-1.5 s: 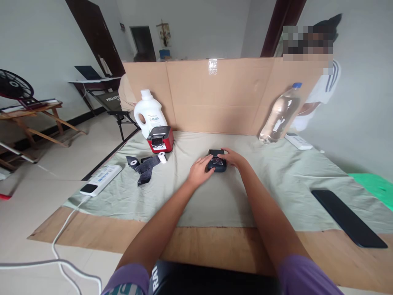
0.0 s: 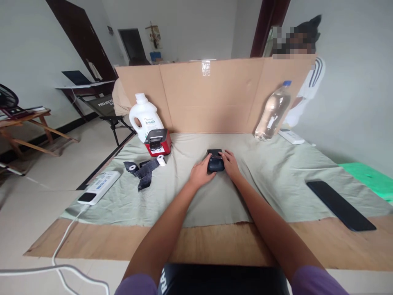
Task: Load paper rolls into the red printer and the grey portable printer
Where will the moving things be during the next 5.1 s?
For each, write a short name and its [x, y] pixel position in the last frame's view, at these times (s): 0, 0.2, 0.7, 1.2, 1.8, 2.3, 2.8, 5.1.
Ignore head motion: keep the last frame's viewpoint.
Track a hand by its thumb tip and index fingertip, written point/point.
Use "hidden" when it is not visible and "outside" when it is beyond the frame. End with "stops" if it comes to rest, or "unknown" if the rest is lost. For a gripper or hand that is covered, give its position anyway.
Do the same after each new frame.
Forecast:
grey portable printer: [215, 161] [215, 160] [214, 160] [215, 160] [215, 163] [214, 161] [229, 153] [279, 147]
red printer with black lid: [158, 143] [158, 143] [158, 143] [158, 143] [158, 143] [158, 143] [158, 143] [161, 133]
left hand: [215, 172]/[210, 153] [214, 172]/[207, 151] [211, 170]/[204, 150] [211, 165]/[205, 151] [211, 156]/[209, 149] [214, 169]/[208, 152] [232, 165]/[222, 148] [151, 136]/[153, 133]
right hand: [223, 153]/[218, 152] [227, 156]/[224, 149] [225, 160]/[218, 152] [228, 158]/[223, 149] [219, 154]/[218, 150] [220, 160]/[218, 154] [228, 159]/[232, 150] [161, 138]/[171, 125]

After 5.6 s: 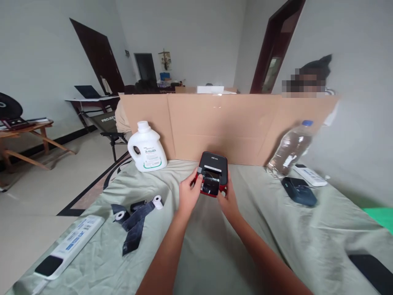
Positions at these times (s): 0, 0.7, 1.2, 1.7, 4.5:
red printer with black lid: [212, 174] [220, 200] [220, 201] [220, 203] [221, 205]
left hand: [199, 176]/[199, 168] [208, 213]/[204, 199] [207, 213]/[203, 199] [207, 215]/[203, 200] [226, 287]/[230, 271]
right hand: [215, 186]/[225, 169] [227, 217]/[236, 196] [227, 218]/[236, 196] [226, 218]/[234, 196] [232, 218]/[234, 198]

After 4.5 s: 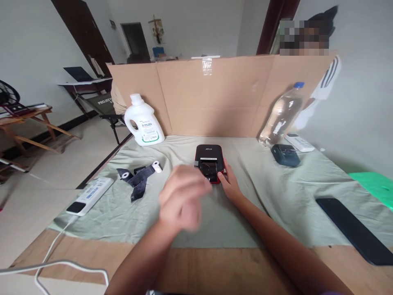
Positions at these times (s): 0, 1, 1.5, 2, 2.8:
red printer with black lid: [210, 162] [210, 164] [209, 163] [206, 161] [202, 157]
left hand: [193, 180]/[202, 182] [197, 163]/[192, 167] [198, 164]/[192, 166] [196, 162]/[189, 168] [193, 161]/[188, 170]
right hand: [220, 172]/[222, 158] [222, 170]/[222, 158] [222, 170]/[222, 158] [222, 169]/[221, 159] [212, 162]/[208, 161]

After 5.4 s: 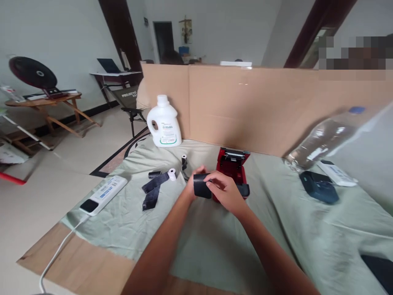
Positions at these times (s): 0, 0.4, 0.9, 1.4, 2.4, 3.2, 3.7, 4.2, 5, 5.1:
red printer with black lid: [233, 173] [233, 173] [233, 173] [233, 173] [233, 173] [235, 180] [236, 181] stops
paper roll with wide dark tail: [202, 184] [225, 172] [227, 172] [231, 171] [232, 174] [230, 179] [230, 181] [230, 181] [229, 183] [230, 187]
right hand: [208, 183]/[205, 182] [233, 178]/[231, 167] [236, 175]/[233, 168] [242, 168]/[241, 165] [239, 173]/[238, 167] [235, 171]/[232, 168] [234, 172]/[233, 170] [235, 170]/[234, 168] [237, 173]/[233, 170] [238, 172]/[234, 169]

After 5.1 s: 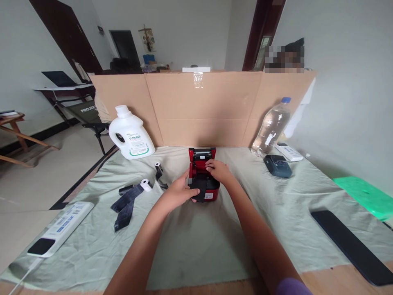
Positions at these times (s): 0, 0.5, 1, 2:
left hand: [202, 189]/[191, 169] [205, 189]/[195, 170] [196, 178]/[187, 168] [192, 174]/[190, 167]
right hand: [209, 168]/[205, 166] [216, 152]/[212, 152] [216, 171]/[212, 158] [216, 173]/[210, 159]

